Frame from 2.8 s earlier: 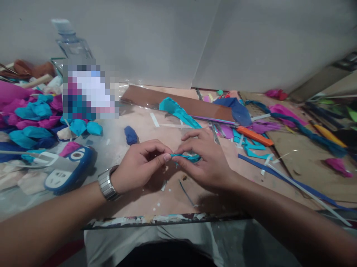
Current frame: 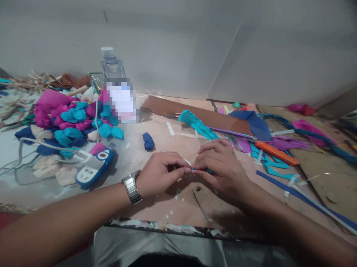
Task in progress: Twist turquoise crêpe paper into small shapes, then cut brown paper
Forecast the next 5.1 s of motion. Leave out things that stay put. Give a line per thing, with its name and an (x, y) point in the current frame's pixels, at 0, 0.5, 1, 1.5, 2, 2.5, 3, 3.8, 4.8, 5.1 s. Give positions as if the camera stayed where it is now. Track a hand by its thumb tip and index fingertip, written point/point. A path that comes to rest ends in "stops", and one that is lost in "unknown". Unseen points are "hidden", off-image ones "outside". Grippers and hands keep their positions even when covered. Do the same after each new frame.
turquoise crêpe paper strip: (208, 171) (207, 170) (204, 171) (204, 171) (202, 167) (200, 168) (204, 167) (204, 164) (207, 170) (206, 172)
left hand: (191, 169)/(192, 171) (190, 170)/(192, 172) (191, 170)/(190, 174) (190, 171)/(190, 174) (186, 162)/(188, 166) (191, 163)/(187, 169) (193, 170)/(189, 169) (188, 162)/(188, 164) (192, 170)/(192, 170) (191, 173)/(191, 174)
right hand: (191, 168)/(196, 169) (191, 171)/(196, 170) (188, 175)/(189, 165) (187, 179)/(189, 162) (190, 168)/(193, 167) (193, 168)/(187, 164) (194, 166)/(193, 163) (194, 164)/(194, 163) (191, 171)/(195, 171) (189, 176)/(195, 172)

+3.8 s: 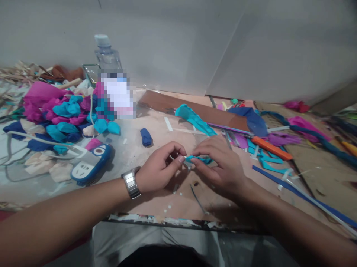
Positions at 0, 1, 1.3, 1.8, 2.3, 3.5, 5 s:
turquoise crêpe paper strip: (202, 159) (205, 165) (204, 167) (207, 167) (205, 168) (193, 156) (201, 156)
left hand: (187, 158)/(186, 159) (191, 165)/(190, 165) (190, 168)/(189, 169) (190, 166)/(191, 167) (193, 172)/(191, 170) (176, 146)/(175, 150) (185, 153)/(184, 154)
right hand: (192, 159)/(193, 158) (189, 166)/(194, 166) (188, 171)/(193, 167) (188, 172)/(195, 168) (188, 173)/(198, 170) (144, 120)/(137, 119) (186, 156)/(188, 154)

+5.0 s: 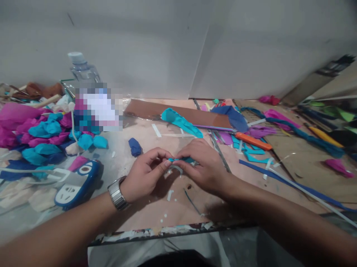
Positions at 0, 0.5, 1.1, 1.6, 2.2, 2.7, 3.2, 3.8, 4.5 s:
left hand: (172, 160)/(173, 160) (172, 161)/(178, 160) (174, 159)/(176, 168) (173, 159)/(173, 170) (167, 152)/(172, 163) (172, 158)/(170, 164) (172, 156)/(168, 166) (173, 166)/(175, 170) (173, 163)/(175, 159)
right hand: (174, 163)/(176, 160) (174, 165)/(179, 162) (172, 166)/(175, 161) (173, 165)/(171, 160) (179, 158)/(176, 155) (181, 156)/(181, 153) (183, 157)/(182, 155) (177, 160)/(177, 158) (175, 163)/(174, 160)

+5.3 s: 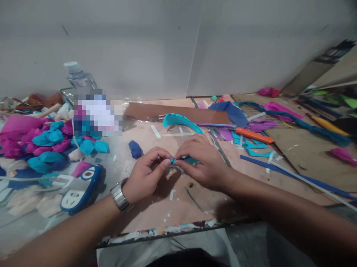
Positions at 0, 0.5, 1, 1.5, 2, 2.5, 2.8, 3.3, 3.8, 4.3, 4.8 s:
turquoise crêpe paper strip: (189, 160) (187, 164) (186, 164) (187, 164) (188, 163) (188, 161) (184, 165) (185, 161) (186, 160) (186, 160) (185, 163)
left hand: (171, 160)/(173, 161) (172, 160)/(173, 166) (173, 163)/(175, 163) (174, 164)/(175, 165) (174, 166)/(176, 166) (171, 162)/(174, 164) (172, 163)/(176, 164) (177, 168)/(177, 169) (175, 171)/(177, 162) (172, 170)/(170, 166) (174, 164)/(174, 163)
right hand: (175, 162)/(177, 160) (175, 165)/(171, 162) (174, 166)/(175, 162) (174, 170)/(177, 164) (174, 175)/(179, 166) (176, 164)/(175, 163) (177, 164)/(169, 161) (179, 161)/(175, 161) (178, 161)/(175, 160) (178, 162)/(175, 161) (177, 165)/(170, 162)

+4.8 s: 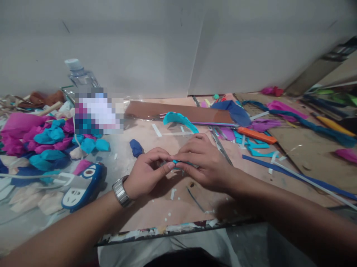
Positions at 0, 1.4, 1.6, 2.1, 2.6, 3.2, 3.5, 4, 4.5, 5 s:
left hand: (175, 163)/(175, 162) (173, 162)/(174, 162) (175, 164)/(177, 163) (177, 166)/(178, 165) (174, 161)/(177, 161) (180, 168)/(180, 163) (178, 167)/(178, 162) (173, 164)/(172, 150) (175, 164)/(172, 151) (174, 162)/(173, 159)
right hand: (178, 164)/(171, 161) (177, 164)/(176, 161) (176, 167)/(179, 163) (176, 168)/(180, 164) (176, 164)/(181, 163) (179, 162)/(174, 160) (180, 160)/(176, 158) (177, 163)/(173, 160) (176, 165)/(170, 159) (177, 163)/(179, 162)

